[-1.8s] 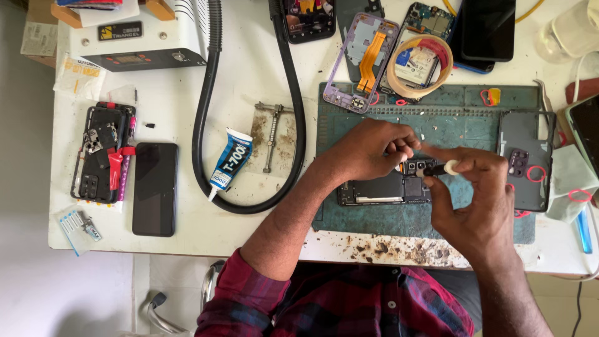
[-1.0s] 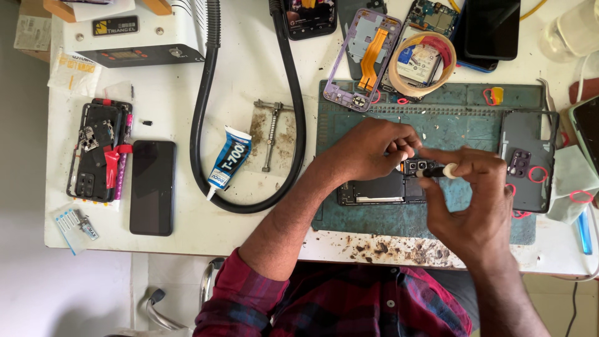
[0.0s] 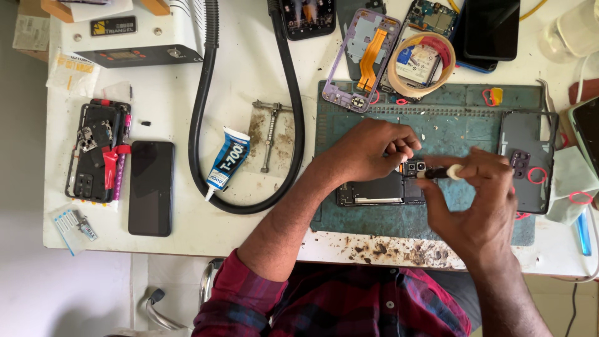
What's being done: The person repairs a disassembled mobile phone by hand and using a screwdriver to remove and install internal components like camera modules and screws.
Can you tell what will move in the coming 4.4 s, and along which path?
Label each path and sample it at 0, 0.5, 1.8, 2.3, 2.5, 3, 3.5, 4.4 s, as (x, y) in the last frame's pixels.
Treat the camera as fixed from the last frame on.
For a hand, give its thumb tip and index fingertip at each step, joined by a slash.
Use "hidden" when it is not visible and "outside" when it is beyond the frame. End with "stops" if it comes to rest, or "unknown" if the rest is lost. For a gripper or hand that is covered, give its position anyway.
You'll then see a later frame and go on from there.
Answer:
black and white precision screwdriver: (437, 173) (438, 171) (424, 220) (422, 221) (480, 203) (530, 183) (505, 165) (462, 200)
left hand: (405, 155)/(414, 147) (403, 156)/(412, 148) (403, 172)/(415, 147) (405, 168)/(415, 145) (405, 168)/(415, 146) (406, 168)/(415, 149) (404, 168)/(415, 149) (426, 183)/(432, 175)
right hand: (420, 176)/(465, 171) (418, 175)/(465, 166) (424, 224)/(407, 193) (424, 226)/(412, 196) (461, 197)/(468, 180) (506, 178)/(518, 180) (493, 161)/(504, 162) (445, 180)/(448, 175)

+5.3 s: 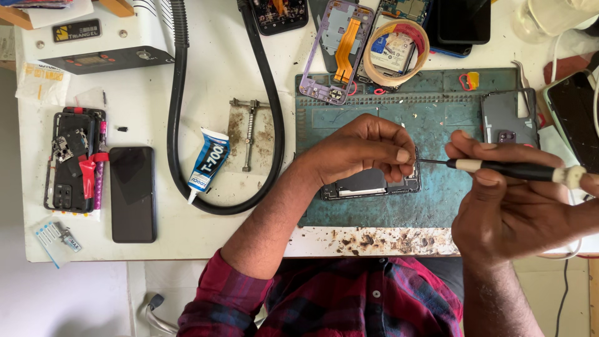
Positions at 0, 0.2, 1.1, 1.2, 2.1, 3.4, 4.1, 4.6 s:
black and white precision screwdriver: (510, 170) (509, 170) (505, 176) (507, 173) (451, 180) (414, 205) stops
left hand: (406, 154)/(409, 161) (406, 155)/(409, 162) (408, 161)/(413, 162) (411, 159)/(414, 161) (388, 192)/(392, 181) (387, 206)/(389, 199) stops
right hand: (498, 161)/(594, 164) (492, 164)/(589, 170) (474, 160)/(584, 177) (476, 161)/(587, 176) (431, 184)/(489, 181) (403, 207)/(435, 208) (403, 207)/(436, 205) (402, 208)/(438, 212)

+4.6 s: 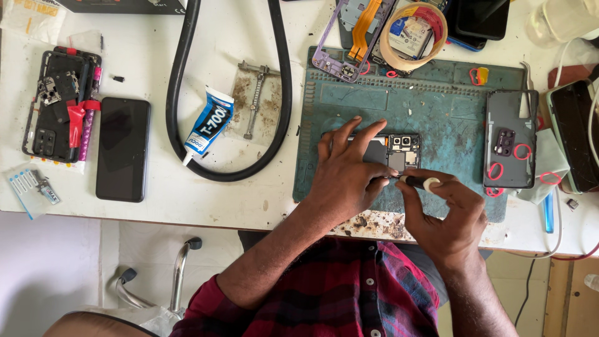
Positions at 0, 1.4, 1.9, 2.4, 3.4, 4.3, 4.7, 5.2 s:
black and white precision screwdriver: (417, 182) (423, 173) (425, 173) (423, 174) (430, 177) (495, 143) (468, 117) (449, 117)
left hand: (387, 186)/(390, 178) (395, 164)/(412, 116) (396, 168)/(406, 127) (394, 169)/(404, 133) (394, 168)/(404, 136) (393, 167)/(401, 134) (392, 148)/(402, 130) (389, 120)/(398, 122)
right hand: (404, 185)/(442, 188) (414, 178)/(446, 171) (414, 178)/(449, 171) (408, 177)/(445, 171) (407, 178)/(455, 173) (479, 141)/(526, 139) (460, 116)/(506, 105) (437, 118)/(475, 111)

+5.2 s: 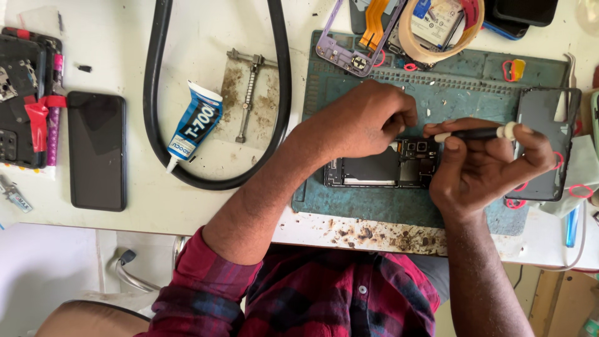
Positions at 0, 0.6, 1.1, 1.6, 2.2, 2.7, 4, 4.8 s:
black and white precision screwdriver: (473, 134) (447, 131) (448, 132) (444, 131) (446, 125) (439, 137) (440, 142) (437, 149)
left hand: (399, 123)/(409, 126) (387, 157)/(389, 135) (389, 156)/(384, 133) (391, 157)/(387, 133) (390, 154)/(387, 134) (386, 147)/(390, 133) stops
right hand: (457, 131)/(507, 132) (443, 142)/(483, 124) (427, 145)/(488, 125) (423, 143)/(486, 117) (433, 134)/(485, 112) (429, 147)/(478, 125) (428, 150)/(475, 129) (419, 158)/(471, 139)

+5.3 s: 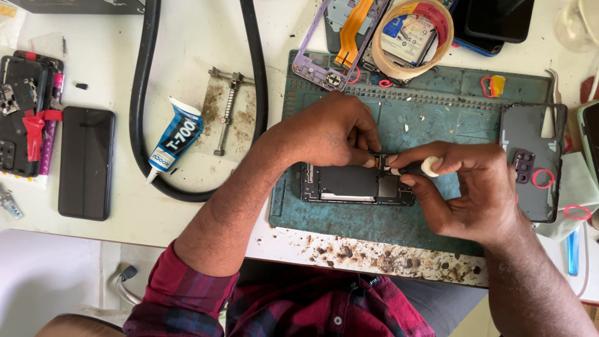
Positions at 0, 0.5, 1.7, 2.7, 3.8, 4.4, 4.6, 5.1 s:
black and white precision screwdriver: (414, 168) (418, 165) (406, 171) (403, 170) (347, 152) (323, 153) (323, 148) (336, 150)
left hand: (369, 165)/(374, 151) (369, 165)/(372, 150) (370, 168)/(372, 152) (366, 166)/(369, 151) (363, 123)/(359, 118) (366, 126)/(354, 116) (367, 124)/(357, 116) (358, 129)/(360, 117)
right hand: (409, 175)/(443, 159) (414, 168)/(451, 151) (381, 177)/(431, 161) (387, 181)/(431, 161) (350, 151)/(362, 145) (317, 165)/(338, 142) (325, 158)/(332, 142) (344, 144)/(361, 132)

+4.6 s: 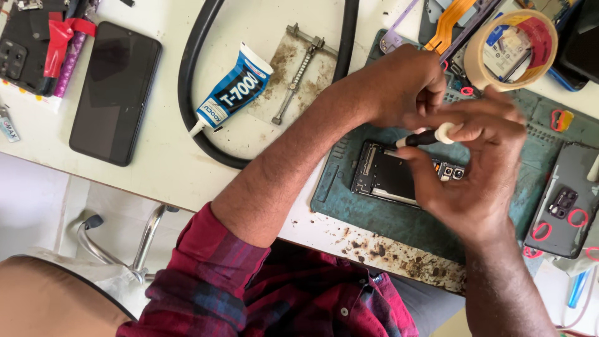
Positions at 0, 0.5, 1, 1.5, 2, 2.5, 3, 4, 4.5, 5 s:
black and white precision screwdriver: (424, 138) (435, 142) (406, 149) (403, 146) (407, 142) (422, 158) (417, 162) (414, 175) (398, 192) (394, 192)
left hand: (433, 123)/(426, 111) (420, 125)/(429, 114) (424, 120)/(432, 111) (425, 120)/(430, 112) (422, 114)/(429, 111) (424, 125)/(431, 112) (423, 125)/(430, 112) (420, 123)/(428, 111) stops
right hand: (409, 147)/(458, 134) (439, 138)/(490, 131) (388, 150)/(438, 145) (384, 155)/(434, 138) (391, 147)/(444, 136) (408, 162)/(465, 147) (405, 165)/(457, 153) (402, 174)/(453, 160) (377, 206)/(427, 190) (379, 197)/(421, 189)

